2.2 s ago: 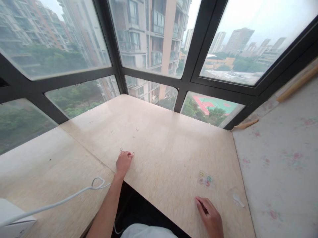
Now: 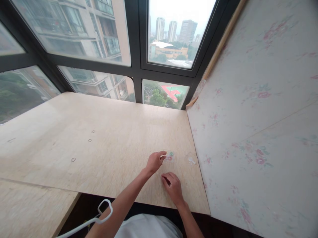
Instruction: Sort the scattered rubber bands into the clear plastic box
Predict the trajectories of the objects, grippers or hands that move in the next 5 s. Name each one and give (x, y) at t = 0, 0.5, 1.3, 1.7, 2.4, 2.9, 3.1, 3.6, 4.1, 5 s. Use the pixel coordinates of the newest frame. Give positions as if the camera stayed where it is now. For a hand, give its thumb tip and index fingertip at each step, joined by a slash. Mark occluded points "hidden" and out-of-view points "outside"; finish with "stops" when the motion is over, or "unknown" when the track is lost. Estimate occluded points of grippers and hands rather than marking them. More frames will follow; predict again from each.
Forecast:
left hand: (165, 156)/(167, 155) (140, 158)/(141, 157) (136, 163)/(139, 162) stops
right hand: (163, 177)/(161, 178) (163, 177)/(161, 177) (167, 158)/(166, 161) (168, 159)/(167, 161) (168, 159)/(167, 162) (168, 159)/(167, 162) (168, 160)/(166, 162) (167, 162)/(166, 162) (164, 161)/(166, 161) (165, 155)/(167, 157)

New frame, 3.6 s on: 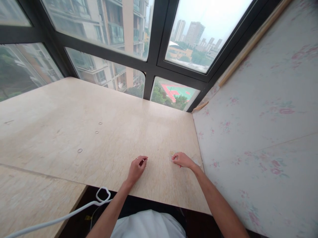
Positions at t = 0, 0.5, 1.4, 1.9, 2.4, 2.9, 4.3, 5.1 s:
left hand: (146, 160)/(148, 159) (146, 160)/(148, 159) (147, 160)/(148, 159) (147, 160)/(148, 159) (146, 160)/(148, 160) (147, 160)/(148, 159) (77, 155)/(73, 150) (78, 154)/(81, 152)
right hand: (174, 162)/(173, 161) (173, 161)/(174, 161) (174, 155)/(175, 157) (185, 155)/(184, 158) (181, 158)/(180, 160) (183, 157)/(182, 158) (180, 173)/(180, 170) (180, 173)/(180, 171)

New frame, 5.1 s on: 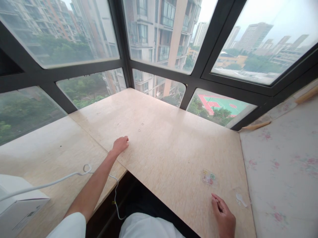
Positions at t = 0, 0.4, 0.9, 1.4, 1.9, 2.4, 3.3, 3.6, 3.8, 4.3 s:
dark purple rubber band: (128, 140) (142, 142) (186, 160) (213, 177) hidden hidden hidden hidden hidden hidden
left hand: (126, 143)/(128, 141) (143, 142)/(141, 139) (188, 157)/(185, 155) (213, 176)/(215, 179) (207, 173)/(210, 173) (206, 176)/(207, 177) (174, 160)/(175, 161) (163, 160)/(165, 161) stops
right hand: (213, 199)/(213, 196) (213, 199)/(212, 196) (216, 198)/(212, 194) (220, 197)/(215, 193) (220, 197)/(215, 193) (220, 197)/(215, 193) (219, 197)/(216, 194) (203, 187)/(201, 183) (181, 162)/(179, 160) (143, 129)/(143, 125)

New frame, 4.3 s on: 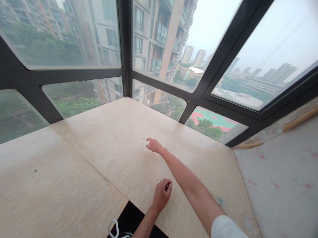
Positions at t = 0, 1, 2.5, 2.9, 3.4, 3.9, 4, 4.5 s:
small brown rubber band: (144, 139) (147, 142) (230, 205) hidden hidden hidden hidden hidden
small olive rubber band: (141, 146) (141, 146) (141, 146) (141, 146) (141, 146) (140, 147) (140, 147) (148, 152)
left hand: (170, 183)/(172, 186) (170, 183)/(172, 184) (175, 183)/(172, 180) (173, 176)/(169, 175) (141, 149)/(140, 145) (140, 146)/(140, 147) (140, 146)/(140, 148) (148, 152)/(148, 152)
right hand: (147, 146)/(146, 141) (147, 147)/(148, 145) (235, 208)/(230, 210) (235, 224)/(229, 223) (229, 228)/(224, 225) stops

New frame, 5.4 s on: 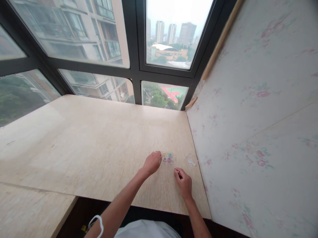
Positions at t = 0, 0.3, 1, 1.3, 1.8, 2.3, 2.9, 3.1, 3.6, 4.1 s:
clear plastic lid with white label: (191, 161) (191, 161) (191, 161) (191, 161) (189, 159) (189, 159) (174, 160) (167, 164) (166, 162) (170, 156)
left hand: (161, 155)/(160, 159) (163, 158)/(162, 161) (148, 166)/(150, 167) (146, 170)/(149, 171) (145, 170)/(148, 170) (145, 169)/(148, 170) (157, 173)/(155, 160) (163, 174)/(158, 153) (160, 170)/(158, 153) (167, 163)/(168, 148)
right hand: (176, 170)/(174, 170) (177, 170)/(175, 170) (175, 171)/(173, 171) (181, 167)/(180, 165) (184, 162)/(187, 153) (185, 161)/(188, 151) (182, 154)/(170, 154) (174, 156)/(160, 157) (169, 169)/(175, 152) (172, 163)/(171, 148)

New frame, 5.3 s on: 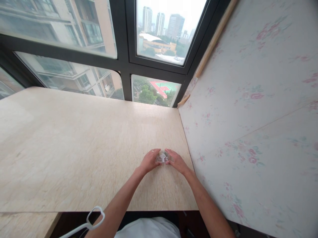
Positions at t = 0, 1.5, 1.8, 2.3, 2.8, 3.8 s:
clear plastic box: (163, 157) (161, 157) (160, 159) (161, 159) (142, 154) (151, 165)
clear plastic lid with white label: (163, 157) (160, 157) (160, 158) (161, 159) (142, 153) (151, 166)
left hand: (160, 163)/(161, 150) (160, 163)/(160, 149) (159, 165)/(159, 149) (160, 165)/(158, 150) (142, 159)/(135, 151) (149, 174)/(146, 156)
right hand: (166, 161)/(164, 150) (165, 161)/(159, 157) (164, 163)/(162, 152) (172, 181)/(172, 172) (172, 181)/(170, 174) (174, 182)/(171, 176)

